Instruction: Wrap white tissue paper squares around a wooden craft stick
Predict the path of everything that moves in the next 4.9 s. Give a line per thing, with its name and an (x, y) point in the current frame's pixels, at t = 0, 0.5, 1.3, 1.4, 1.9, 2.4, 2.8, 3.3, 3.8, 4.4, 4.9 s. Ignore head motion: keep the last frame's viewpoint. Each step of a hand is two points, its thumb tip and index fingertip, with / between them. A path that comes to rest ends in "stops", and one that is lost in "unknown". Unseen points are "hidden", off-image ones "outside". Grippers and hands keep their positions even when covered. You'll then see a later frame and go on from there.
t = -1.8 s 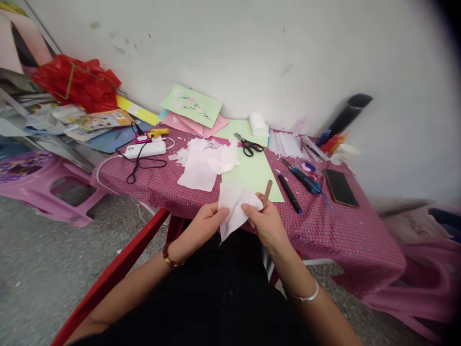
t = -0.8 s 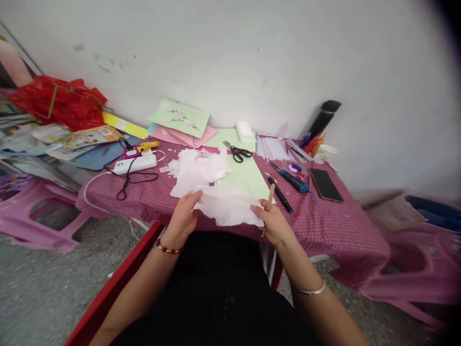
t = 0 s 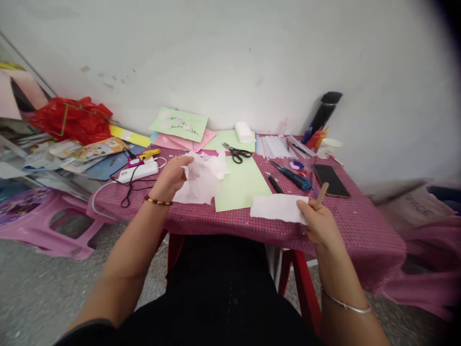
wooden craft stick: (319, 200) (327, 207) (308, 206) (308, 207) (285, 208) (285, 209) (279, 214) stops
white tissue paper piece: (279, 208) (292, 214) (259, 214) (257, 209) (256, 206) (259, 218) (257, 219) stops
white tissue paper piece: (201, 173) (210, 169) stops
left hand: (195, 159)/(193, 161) (285, 192)/(296, 168) (255, 204)/(258, 205) (252, 202)/(254, 204) (250, 209)/(251, 209) (261, 225)/(259, 231) (260, 231)/(257, 238) (257, 232)/(256, 238) (255, 233)/(254, 237) (255, 230)/(255, 238) (253, 229)/(253, 236)
right hand: (293, 202)/(295, 203) (299, 210)/(295, 202) (275, 210)/(276, 203) (274, 207)/(276, 209) (261, 208)/(265, 215) (266, 210)/(265, 225) (257, 223)/(264, 230) (256, 222)/(262, 227) (254, 222)/(262, 228) (253, 223)/(261, 228) (254, 223)/(258, 226)

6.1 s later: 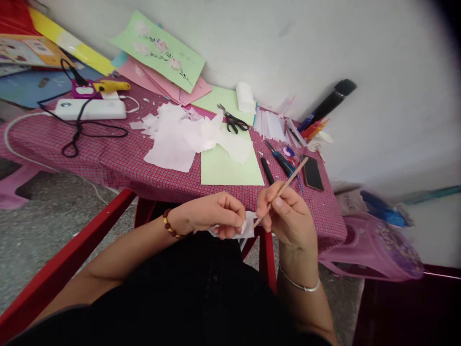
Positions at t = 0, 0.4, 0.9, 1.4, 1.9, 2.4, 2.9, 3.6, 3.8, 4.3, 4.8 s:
wooden craft stick: (282, 191) (273, 202) (273, 195) (265, 203) (265, 205) (269, 204) (268, 205) (271, 221) (267, 219) (266, 221) (269, 207)
white tissue paper piece: (246, 226) (238, 226) (239, 214) (243, 218) (241, 220) (241, 221) (241, 223) (245, 231) stops
left hand: (246, 227)/(240, 232) (241, 218)/(242, 227) (235, 199)/(233, 205) (248, 205)/(243, 210) (253, 215)/(245, 208) (251, 215)/(245, 212) (246, 215)/(243, 218) (247, 217)/(240, 222) (247, 216)/(241, 223) (245, 223)/(241, 220) (242, 224)/(245, 219)
right hand: (275, 197)/(270, 199) (262, 210)/(259, 216) (259, 201)/(259, 211) (244, 214)/(250, 212) (247, 212)/(248, 213) (251, 210)/(250, 216) (249, 209)/(250, 217) (250, 225)/(252, 231) (245, 228)/(249, 235) (245, 231)/(248, 234) (243, 220)/(249, 217)

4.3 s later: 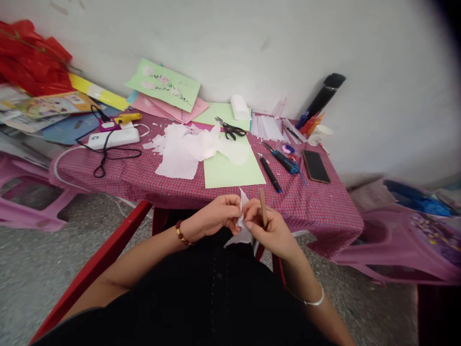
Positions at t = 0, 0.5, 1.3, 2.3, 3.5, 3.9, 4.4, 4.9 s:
wooden craft stick: (264, 211) (266, 200) (258, 202) (294, 201) (292, 205) (290, 207) (299, 205) (294, 205)
white tissue paper piece: (242, 224) (243, 222) (240, 225) (227, 218) (219, 227) (222, 230) (225, 224) (242, 230)
left hand: (245, 216)/(242, 214) (242, 217)/(244, 213) (245, 214)/(241, 212) (237, 199)/(237, 199) (238, 200)/(239, 218) (243, 216)/(245, 221) (239, 213)/(240, 218) (242, 219)/(239, 230)
right hand: (245, 223)/(248, 226) (243, 214)/(249, 211) (243, 214)/(239, 197) (288, 189)/(272, 207) (266, 205)/(262, 208) (258, 208)/(250, 211) (275, 201)/(269, 205) (265, 207)/(257, 209)

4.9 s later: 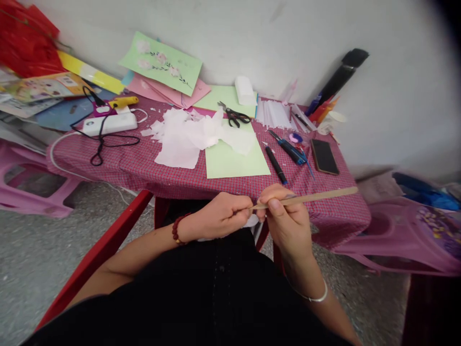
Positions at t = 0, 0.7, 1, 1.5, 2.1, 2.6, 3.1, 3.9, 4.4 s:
wooden craft stick: (304, 199) (310, 194) (293, 194) (278, 192) (281, 190) (277, 191) (273, 191) (275, 194) (283, 186)
white tissue paper piece: (245, 223) (228, 221) (228, 219) (227, 221) (251, 214) (250, 215) (248, 217) (246, 217) (249, 209)
left hand: (245, 212)/(242, 223) (246, 195)/(249, 203) (240, 186)/(247, 201) (243, 195)/(249, 200) (248, 209)/(244, 214) (248, 205)/(242, 210) (247, 209)/(242, 211) (246, 208)/(243, 214) (246, 198)/(242, 218)
right hand: (271, 200)/(262, 202) (281, 192)/(283, 190) (260, 205)/(257, 201) (250, 201)/(253, 208) (254, 198)/(257, 207) (251, 201)/(255, 209) (248, 201)/(252, 210) (248, 204)/(251, 210) (257, 194)/(261, 199)

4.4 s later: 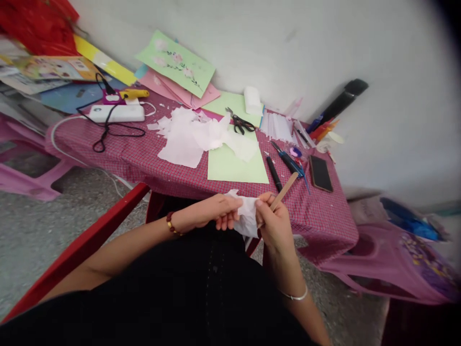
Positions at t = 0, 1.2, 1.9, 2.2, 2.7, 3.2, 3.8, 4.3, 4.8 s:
wooden craft stick: (281, 195) (276, 206) (278, 212) (282, 210) (277, 200) (286, 205) (287, 193) (278, 192) (297, 190)
white tissue paper piece: (246, 213) (245, 213) (245, 213) (244, 218) (243, 211) (249, 210) (248, 213) (247, 218) (255, 213)
left hand: (245, 202)/(237, 221) (244, 211)/(235, 228) (238, 201)/(227, 207) (237, 212)/(226, 217) (223, 207)/(215, 207) (243, 196)/(231, 198) (232, 205)/(225, 204) (238, 186)/(231, 192) (255, 201)/(246, 207)
right hand: (256, 200)/(258, 205) (255, 210)/(257, 233) (257, 213)/(258, 232) (256, 220)/(258, 214) (258, 211)/(263, 220) (262, 212)/(269, 221) (260, 203)/(264, 208) (259, 205)/(261, 215) (270, 203)/(266, 209)

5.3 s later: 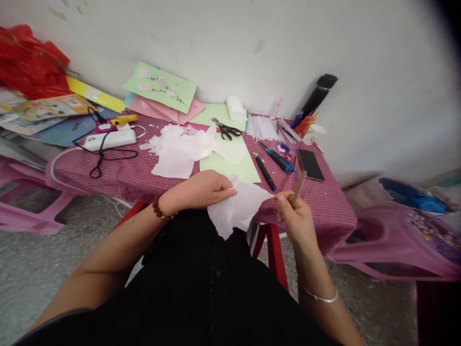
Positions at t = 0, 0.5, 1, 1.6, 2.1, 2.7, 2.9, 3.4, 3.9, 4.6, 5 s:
wooden craft stick: (296, 193) (253, 193) (259, 193) (288, 188) (292, 184) (289, 198) (295, 200) (253, 197) (252, 195) (256, 187) (252, 192)
white tissue paper piece: (237, 206) (238, 221) (242, 218) (244, 198) (245, 198) (237, 212) (240, 204) (236, 202) (237, 206) (238, 210) (234, 215)
left hand: (237, 191)/(218, 198) (245, 216)/(228, 219) (242, 206)/(236, 192) (232, 174)/(231, 188) (234, 184)/(233, 189) (242, 209)/(223, 211) (238, 195)/(220, 204) (240, 207)/(227, 219) (237, 200)/(226, 207) (232, 203)/(221, 210) (232, 193)/(228, 189)
right hand: (276, 197)/(274, 202) (249, 203)/(253, 207) (251, 199)/(249, 199) (264, 193)/(266, 193) (266, 190)/(267, 189) (261, 202)/(261, 201) (263, 202)/(263, 198) (245, 206)/(246, 209) (244, 204)/(246, 209) (246, 197)/(251, 202) (242, 200)/(246, 206)

